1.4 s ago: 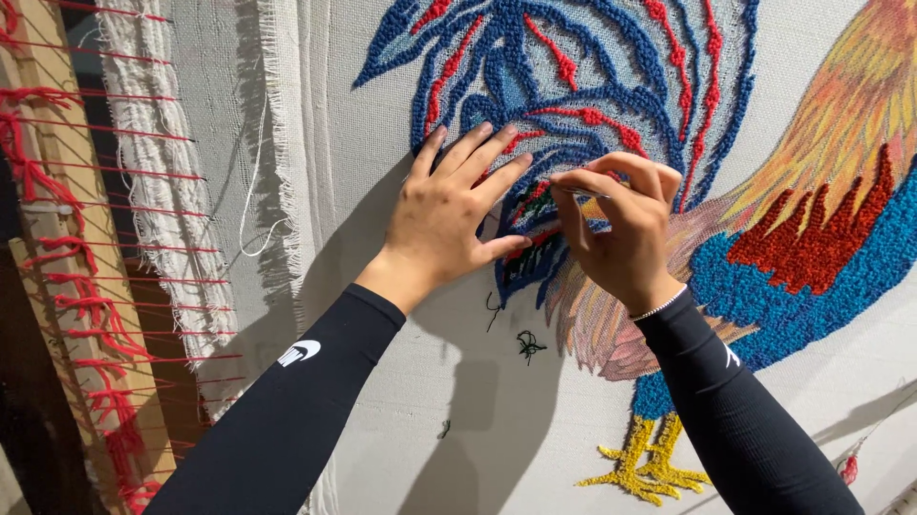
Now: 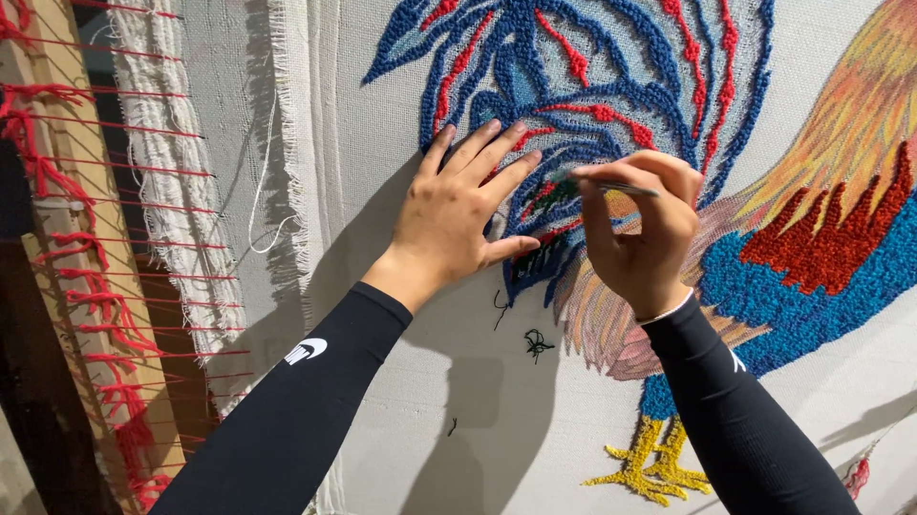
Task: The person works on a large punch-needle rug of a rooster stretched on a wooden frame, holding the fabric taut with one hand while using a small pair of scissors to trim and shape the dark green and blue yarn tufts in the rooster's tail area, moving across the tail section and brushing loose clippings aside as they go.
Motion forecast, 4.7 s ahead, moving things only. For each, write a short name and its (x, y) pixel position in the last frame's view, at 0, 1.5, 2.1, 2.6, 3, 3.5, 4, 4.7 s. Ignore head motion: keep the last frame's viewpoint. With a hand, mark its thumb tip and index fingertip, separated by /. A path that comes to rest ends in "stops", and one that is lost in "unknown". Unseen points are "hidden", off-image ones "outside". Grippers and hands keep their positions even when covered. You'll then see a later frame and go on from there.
small metal scissors: (616, 186) (576, 197) (622, 204) (587, 208) (577, 210) (616, 204) (582, 214) (571, 217)
left hand: (539, 248)/(538, 153) (523, 256)/(485, 250) stops
right hand: (585, 181)/(586, 171) (549, 201)/(559, 186) (585, 194)/(598, 186) (561, 204)/(566, 192) (553, 207)/(559, 194) (584, 195)/(590, 185) (560, 208)/(565, 195) (551, 212)/(555, 199)

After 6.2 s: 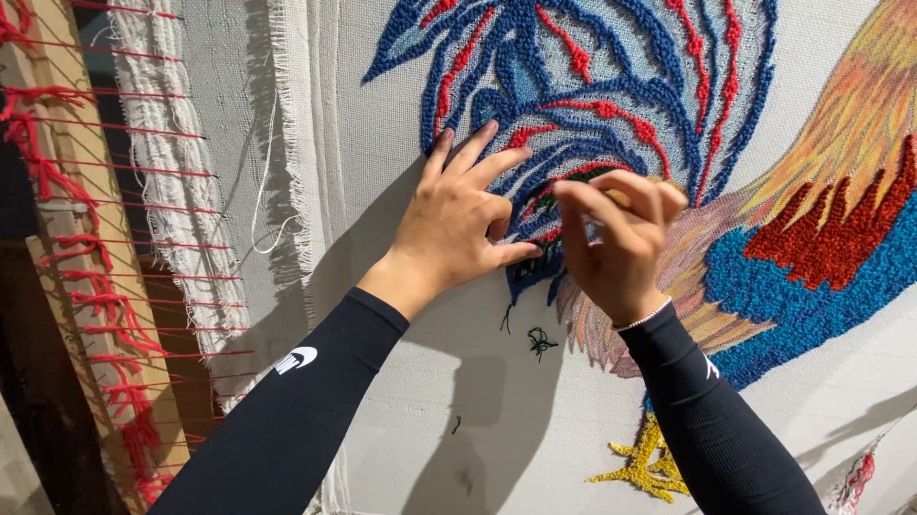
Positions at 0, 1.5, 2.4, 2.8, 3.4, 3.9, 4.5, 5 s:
small metal scissors: (580, 212) (563, 207) (556, 210) (583, 207) (573, 215) (602, 206) (573, 234) (579, 233)
left hand: (532, 253)/(484, 242) (524, 252)/(480, 247) (525, 253)/(479, 246) (529, 261)/(477, 249) (531, 261)/(476, 251) (533, 264)/(474, 252) (533, 263)/(532, 182) (537, 261)/(527, 162)
right hand: (557, 203)/(560, 190) (548, 209)/(549, 192) (542, 214)/(542, 197) (559, 202)/(559, 188) (552, 207)/(553, 195) (571, 201)/(570, 188) (552, 234)/(553, 219) (557, 227)/(560, 215)

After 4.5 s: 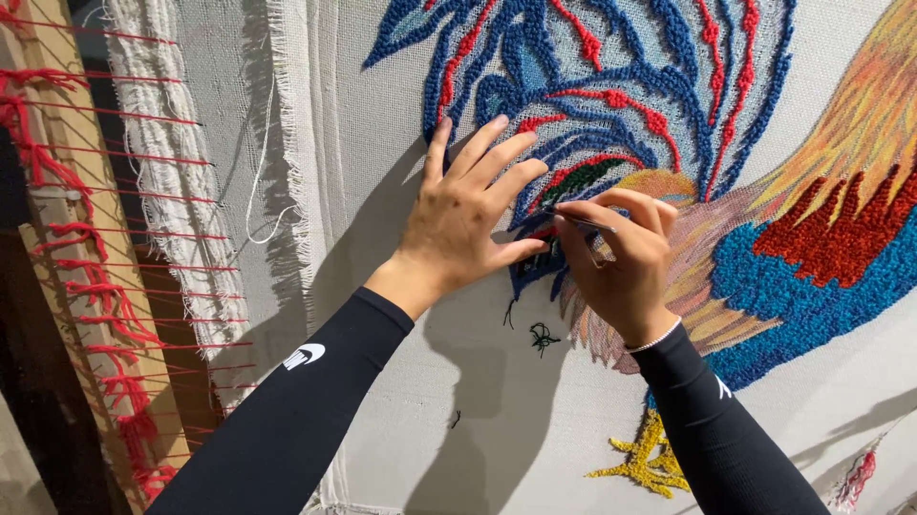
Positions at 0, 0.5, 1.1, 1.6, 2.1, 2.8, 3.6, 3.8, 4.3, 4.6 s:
small metal scissors: (583, 222) (589, 220) (584, 224) (581, 223) (617, 227) (644, 215) (601, 227) (626, 221) (608, 218) (599, 216)
left hand: (540, 250)/(541, 167) (544, 249)/(537, 146) (546, 252)/(539, 148) (537, 292)/(536, 146) stops
right hand: (561, 221)/(563, 206) (567, 214)/(570, 202) (564, 219)/(571, 204) (561, 217)/(570, 203) (588, 212)/(596, 198) (611, 205)/(618, 192) (576, 212)/(583, 200) (598, 204)/(606, 193) (581, 210)/(586, 198) (575, 211)/(583, 198)

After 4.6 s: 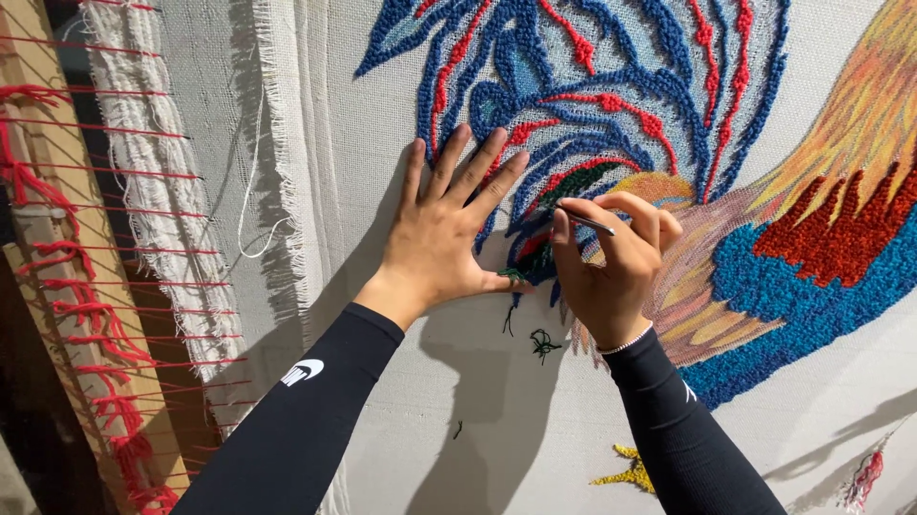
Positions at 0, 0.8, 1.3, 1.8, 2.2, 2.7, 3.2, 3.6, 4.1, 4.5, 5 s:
small metal scissors: (583, 220) (607, 215) (581, 212) (582, 218) (615, 227) (583, 218) (591, 229) (585, 225) (590, 232) (603, 239) (588, 234)
left hand: (527, 295)/(524, 155) (528, 296)/(526, 155) (528, 293)/(527, 155) (529, 294)/(524, 156) (530, 298)/(525, 157) (525, 295)/(526, 158) (520, 297)/(527, 159) (524, 299)/(527, 158) (532, 254)/(526, 174) (516, 278)/(520, 278) (537, 252)/(530, 218)
right hand: (560, 216)/(566, 203) (580, 204)/(588, 196) (559, 211)/(566, 197) (558, 214)/(564, 202) (585, 210)/(586, 202) (559, 216)/(566, 202) (567, 220)/(572, 207) (561, 220)/(564, 207) (564, 227)/(572, 214) (578, 229)/(583, 220) (567, 229)/(572, 216)

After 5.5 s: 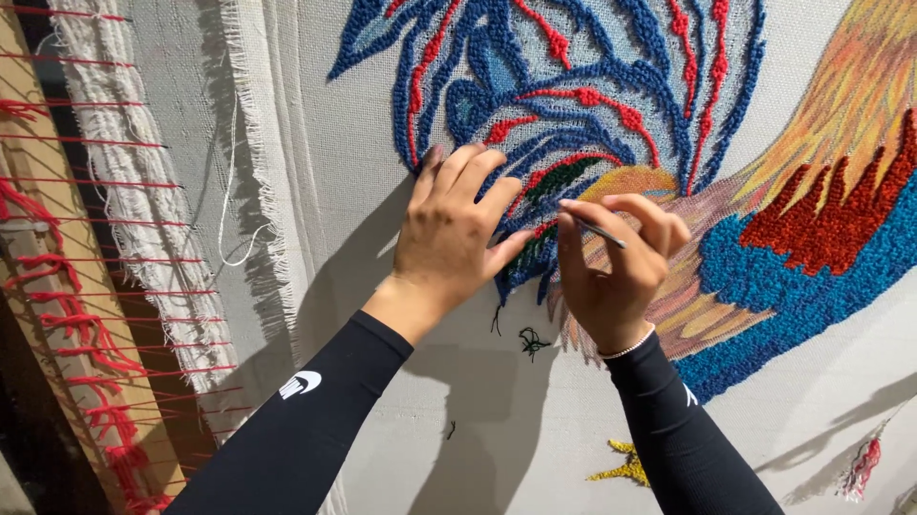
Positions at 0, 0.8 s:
small metal scissors: (592, 227) (605, 211)

